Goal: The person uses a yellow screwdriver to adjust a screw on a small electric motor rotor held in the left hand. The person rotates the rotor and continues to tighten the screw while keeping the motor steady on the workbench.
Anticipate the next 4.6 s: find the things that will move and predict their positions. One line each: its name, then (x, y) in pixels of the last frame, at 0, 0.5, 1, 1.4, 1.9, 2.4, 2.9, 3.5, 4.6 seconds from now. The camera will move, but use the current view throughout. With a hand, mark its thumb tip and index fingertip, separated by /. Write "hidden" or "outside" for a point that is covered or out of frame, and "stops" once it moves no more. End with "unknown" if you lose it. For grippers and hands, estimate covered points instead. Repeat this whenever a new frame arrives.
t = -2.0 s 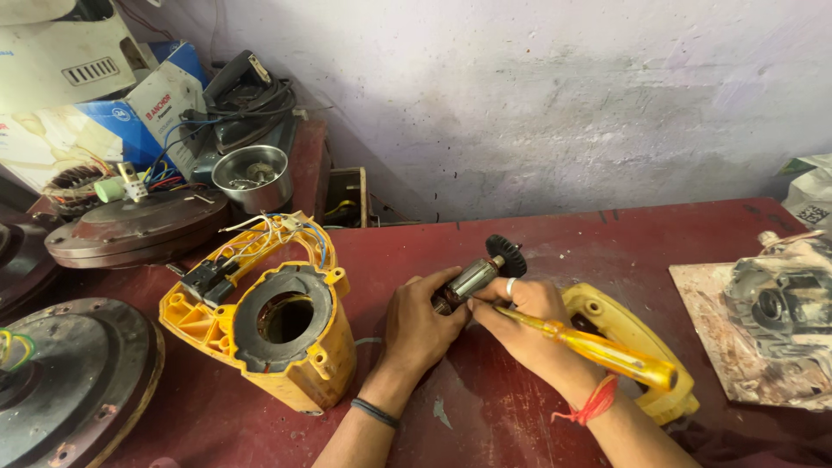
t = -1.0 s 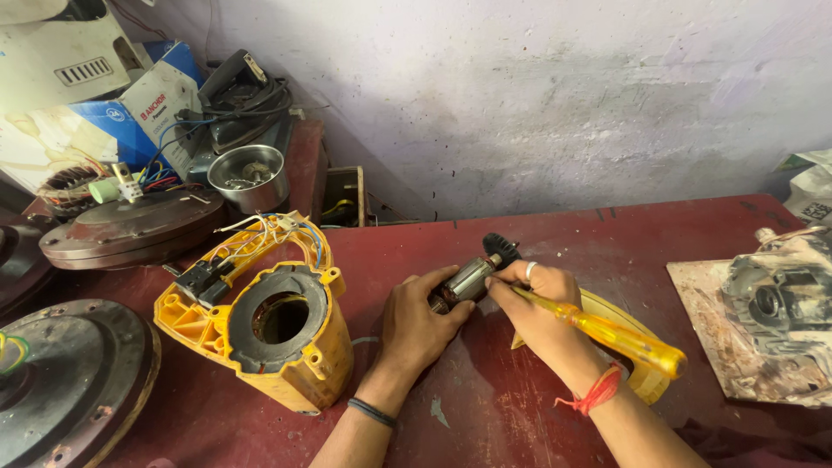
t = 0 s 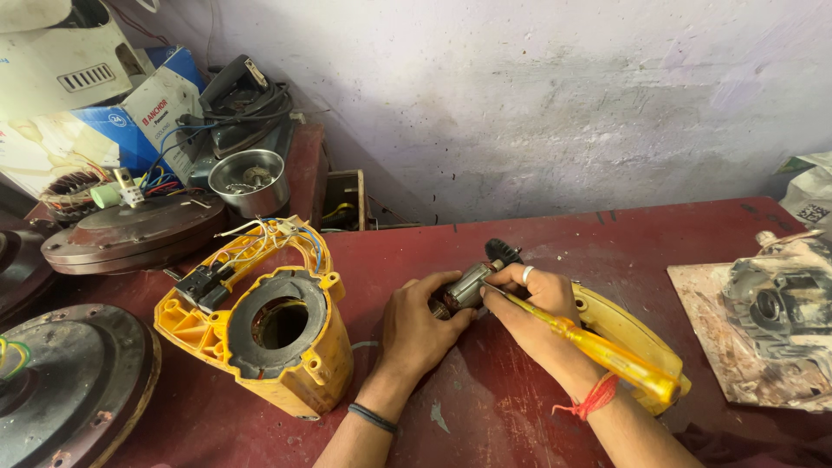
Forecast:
yellow screwdriver: (578, 338) (598, 325) (593, 310) (601, 302) (602, 321) (593, 329) (595, 324) (603, 316) (608, 313)
left hand: (472, 312)/(457, 275) (473, 317)/(459, 276) (472, 311)/(463, 277) (478, 311)/(464, 277) (479, 319)/(463, 281) (479, 315)/(439, 255) (481, 317)/(456, 252) (478, 320)/(463, 269) (483, 314)/(467, 267)
right hand: (488, 288)/(486, 281) (489, 292)/(486, 293) (477, 302)/(476, 302) (486, 293)/(483, 293) (493, 291)/(492, 293) (484, 296)/(484, 294) (488, 292)/(488, 290) (492, 286)/(491, 287) (508, 278)/(509, 277)

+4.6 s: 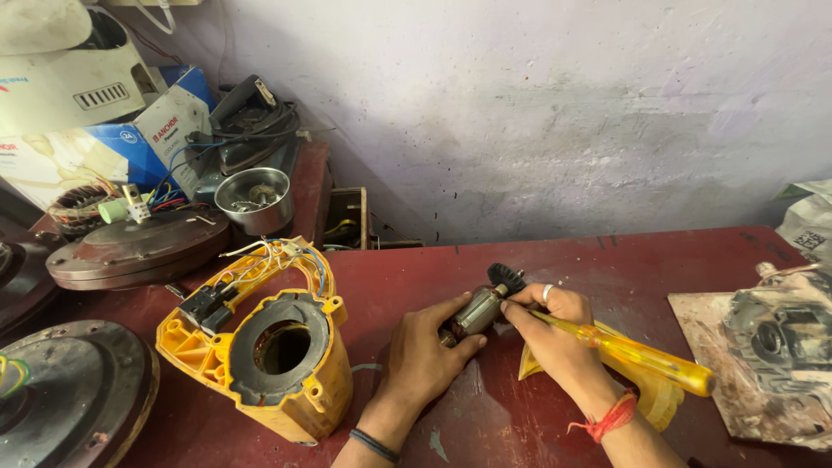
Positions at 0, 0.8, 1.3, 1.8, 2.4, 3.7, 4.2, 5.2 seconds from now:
yellow screwdriver: (610, 343) (607, 353) (589, 358) (597, 334) (610, 343) (615, 350) (598, 373) (600, 366)
right hand: (510, 304)/(510, 303) (493, 319)/(492, 315) (476, 331)/(480, 338) (477, 331)/(475, 331) (504, 309)/(500, 306) (503, 311)/(503, 308) (496, 309)/(502, 309) (497, 312)/(495, 310)

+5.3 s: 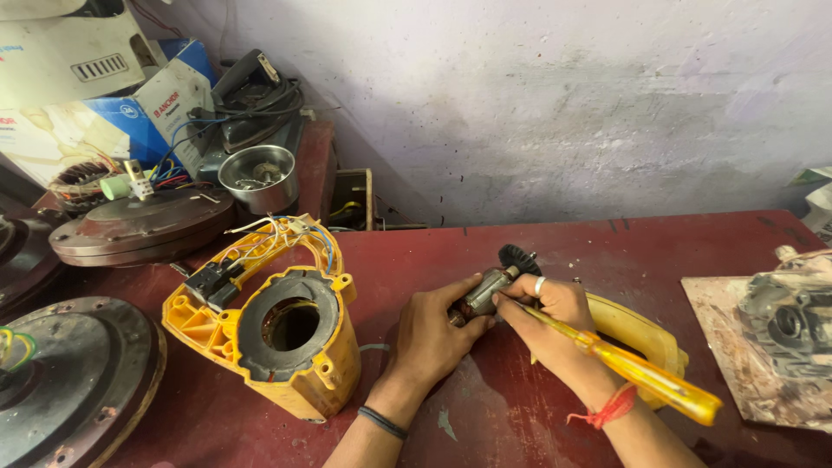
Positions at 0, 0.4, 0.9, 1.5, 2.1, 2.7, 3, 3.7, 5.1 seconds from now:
yellow screwdriver: (606, 352) (609, 346) (598, 357) (608, 345) (611, 340) (597, 351) (596, 350) (610, 337) (664, 261)
right hand: (502, 293)/(502, 293) (498, 294)/(497, 294) (495, 296)/(493, 297) (502, 291)/(500, 293) (502, 293)/(498, 293) (501, 294)/(500, 292) (491, 308)/(488, 302) (502, 301)/(498, 297) (521, 297)/(525, 309)

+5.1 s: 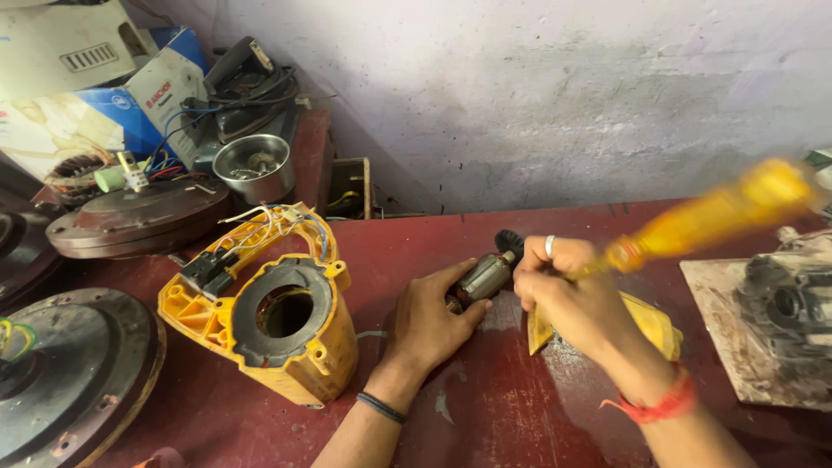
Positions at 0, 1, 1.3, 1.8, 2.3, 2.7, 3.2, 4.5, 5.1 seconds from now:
yellow screwdriver: (663, 238) (567, 243) (616, 279) (544, 380) (506, 458) (497, 423) (497, 423) (537, 382) (778, 218)
motor rotor with black fan: (484, 278) (480, 276) (486, 277) (493, 281) (493, 269) (498, 269) (498, 269) (485, 266) (472, 298)
left hand: (486, 306)/(473, 260) (481, 302)/(473, 257) (487, 308)/(475, 260) (490, 314)/(478, 266) (485, 308)/(467, 260) (473, 339)/(455, 245) (368, 260)/(391, 232) (469, 300)/(447, 290) (452, 314)/(426, 312)
right hand: (519, 278)/(523, 291) (473, 277)/(485, 284) (501, 272)/(504, 292) (516, 274)/(516, 283) (551, 402)/(566, 395) (584, 309)/(630, 200) outside/(650, 194) (622, 376)/(602, 364) (680, 310)/(670, 304)

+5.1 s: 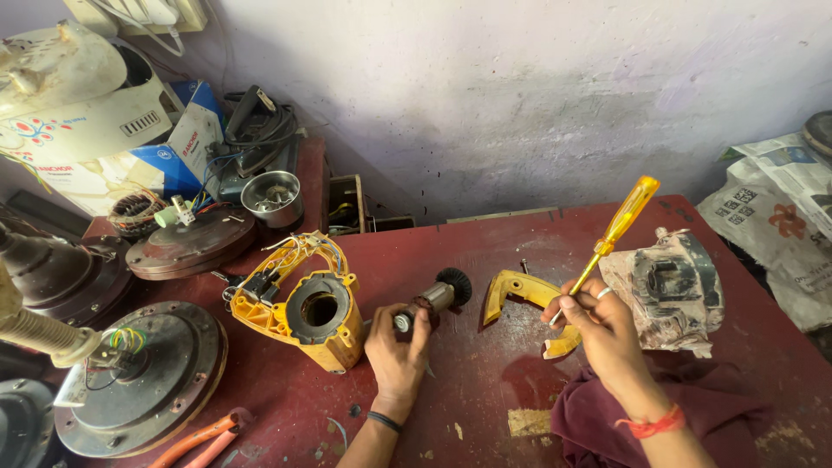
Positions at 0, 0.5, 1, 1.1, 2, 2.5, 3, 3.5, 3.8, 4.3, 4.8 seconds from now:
yellow screwdriver: (606, 244) (481, 334) (485, 423) (494, 428) (494, 428) (494, 428) (496, 433) (576, 305) (555, 305) (566, 301) (548, 302)
motor rotor with black fan: (435, 299) (466, 303) (467, 309) (469, 311) (465, 310) (465, 310) (465, 311) (472, 318) (470, 317) (474, 318) (466, 313)
yellow plastic handle cover: (536, 290) (536, 290) (536, 290) (536, 290) (591, 298) (600, 307) stops
left hand: (422, 311)/(406, 310) (461, 338)/(442, 319) (465, 349)/(445, 335) (467, 351)/(444, 340) (462, 347)/(440, 314) (427, 326)/(419, 316) (461, 349)/(441, 338) (469, 346)/(448, 317) (470, 341)/(451, 310) (473, 346)/(455, 312) (470, 336)/(454, 306)
right hand: (566, 299)/(561, 295) (518, 372)/(508, 369) (532, 391)/(520, 377) (540, 358)/(536, 341) (616, 333)/(626, 306) (483, 341)/(490, 338) (522, 427)/(515, 414) (535, 307)/(529, 309) (510, 310)/(511, 309) (524, 312)/(518, 314) (484, 309)/(494, 301)

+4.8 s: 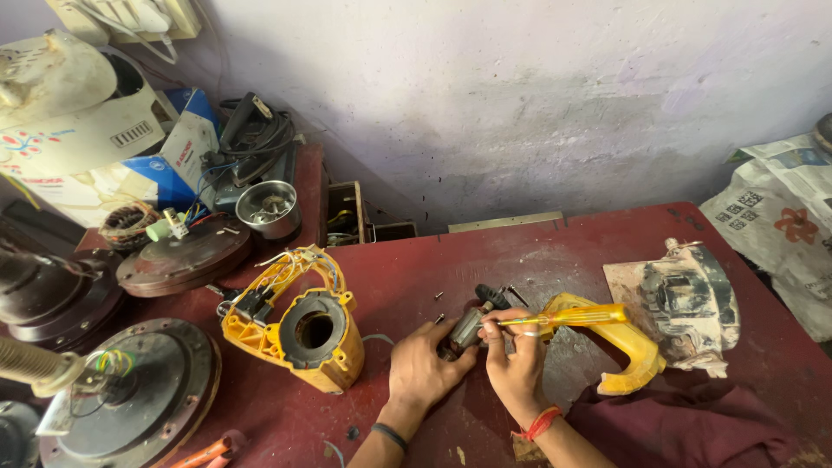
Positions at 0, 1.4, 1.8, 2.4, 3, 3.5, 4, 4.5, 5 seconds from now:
yellow screwdriver: (553, 319) (549, 306) (554, 305) (545, 298) (557, 294) (556, 293) (553, 291) (543, 294) (538, 290)

